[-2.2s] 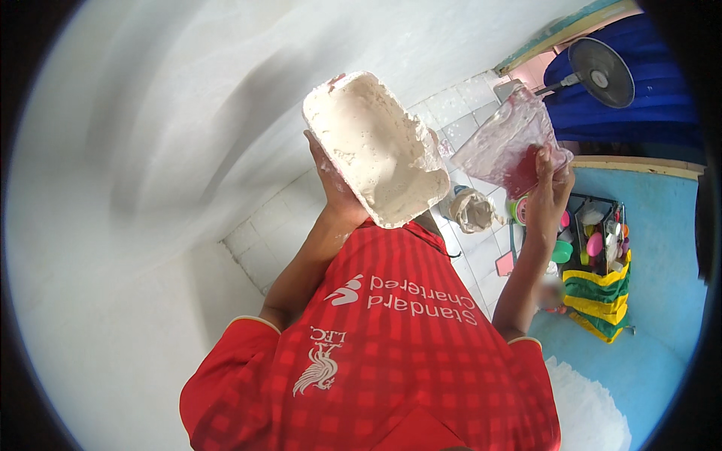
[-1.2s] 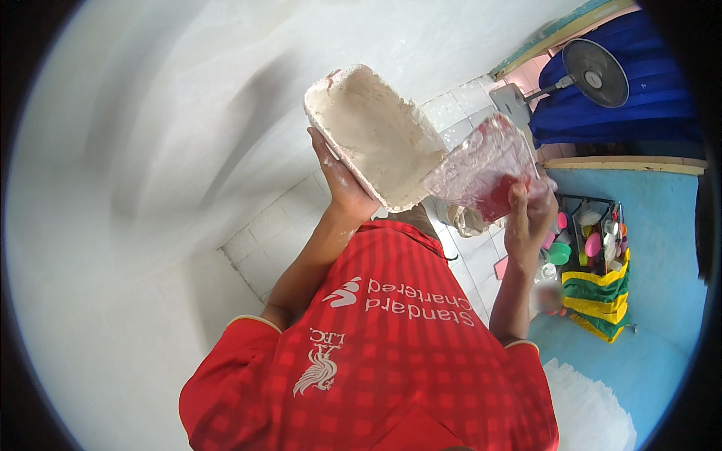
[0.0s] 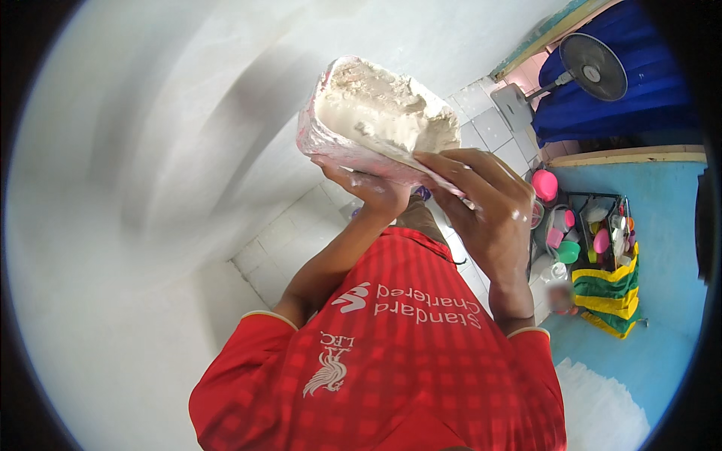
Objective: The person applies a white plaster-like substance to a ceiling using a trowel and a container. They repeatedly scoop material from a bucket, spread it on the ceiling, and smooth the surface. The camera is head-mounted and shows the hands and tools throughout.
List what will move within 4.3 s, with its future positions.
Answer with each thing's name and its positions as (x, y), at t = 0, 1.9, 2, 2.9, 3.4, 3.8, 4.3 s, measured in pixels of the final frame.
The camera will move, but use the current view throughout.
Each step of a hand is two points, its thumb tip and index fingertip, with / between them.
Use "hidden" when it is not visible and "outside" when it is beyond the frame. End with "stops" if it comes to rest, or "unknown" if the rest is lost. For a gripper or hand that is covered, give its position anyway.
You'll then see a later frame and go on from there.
rectangular plaster tub: (378, 122) (356, 113) (356, 113) (377, 125) (374, 130) (384, 131) (376, 121)
red plastic scraper: (415, 167) (501, 160) (506, 150) (490, 120) (465, 146) (495, 127) (475, 208)
left hand: (373, 166)/(311, 142) (287, 127)/(329, 85) (287, 128)/(327, 85) (306, 147)/(338, 93) (315, 151)/(343, 108) (325, 142)/(345, 106) (402, 157)/(326, 99)
right hand: (435, 184)/(427, 158) (512, 147)/(506, 149) (523, 140)/(516, 140) (506, 117)/(509, 121) (488, 140)/(484, 139) (504, 155)/(497, 144) (497, 230)/(491, 208)

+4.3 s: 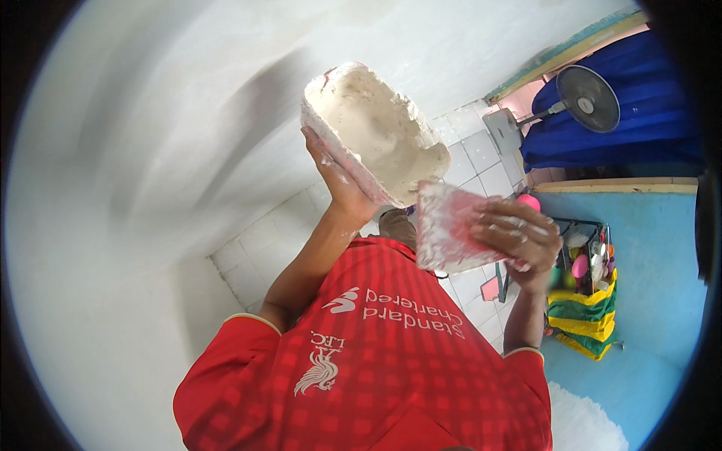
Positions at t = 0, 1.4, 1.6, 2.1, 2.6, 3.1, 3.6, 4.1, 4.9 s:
rectangular plaster tub: (373, 135) (402, 153) (397, 151) (389, 159) (367, 160) (365, 154) (360, 164) (356, 167) (365, 172)
red plastic scraper: (460, 227) (473, 150) (463, 163) (453, 180) (443, 176) (415, 226) (417, 169) (387, 195) (380, 185)
left hand: (395, 173)/(327, 108) (332, 129)/(385, 108) (332, 131)/(381, 105) (327, 144)/(371, 121) (310, 168)/(330, 130) (387, 183)/(297, 165) (328, 176)/(309, 135) (309, 184)/(321, 137) (321, 178)/(344, 148)
right hand: (479, 249)/(475, 228) (496, 156)/(502, 151) (479, 169)/(484, 167) (465, 184)/(475, 186) (454, 185)/(454, 180) (425, 245)/(415, 216) (435, 189)/(439, 165) (401, 210)/(399, 188) (392, 189)/(397, 163)

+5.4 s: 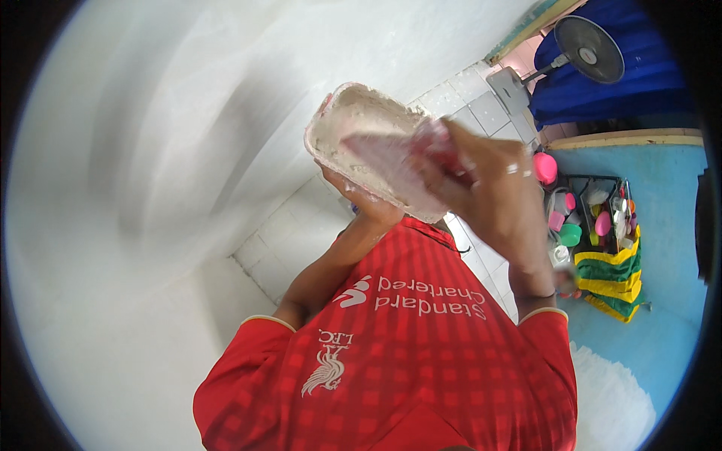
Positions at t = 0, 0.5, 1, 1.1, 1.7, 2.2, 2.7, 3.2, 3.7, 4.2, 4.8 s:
rectangular plaster tub: (372, 148) (380, 146) (380, 142) (385, 144) (388, 145) (383, 151) (388, 150) (391, 149) (390, 149) (385, 146) (379, 146)
red plastic scraper: (400, 159) (393, 160) (407, 162) (402, 167) (391, 172) (413, 164) (397, 169) (425, 163) (417, 169) (403, 167) (391, 164)
left hand: (359, 168)/(339, 125) (332, 166)/(349, 121) (372, 168)/(336, 129) (370, 169)/(330, 129) (407, 162)/(350, 135) (339, 154)/(350, 132) (340, 159)/(360, 128) (340, 158)/(356, 118) (338, 161)/(356, 120) (350, 156)/(349, 118) (350, 162)/(348, 125)
right hand: (416, 171)/(420, 135) (409, 167)/(420, 144) (419, 169)/(429, 142) (413, 171)/(422, 145) (408, 180)/(418, 155) (421, 177)/(431, 152) (414, 174)/(420, 150) (439, 175)/(443, 141) (434, 182)/(440, 149) (424, 174)/(429, 148) (409, 175)/(415, 148)

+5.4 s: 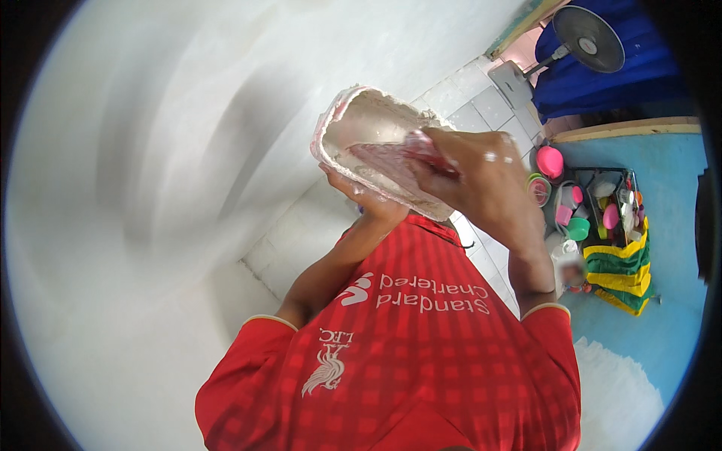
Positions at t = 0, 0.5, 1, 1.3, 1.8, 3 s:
red plastic scraper: (400, 161) (382, 185) (383, 183) (408, 136) (418, 154) (400, 161)
right hand: (410, 179)/(413, 153) (401, 193)/(412, 174) (405, 193)/(412, 172) (422, 153)/(428, 129) (430, 168)/(436, 128) (415, 170)/(424, 141)

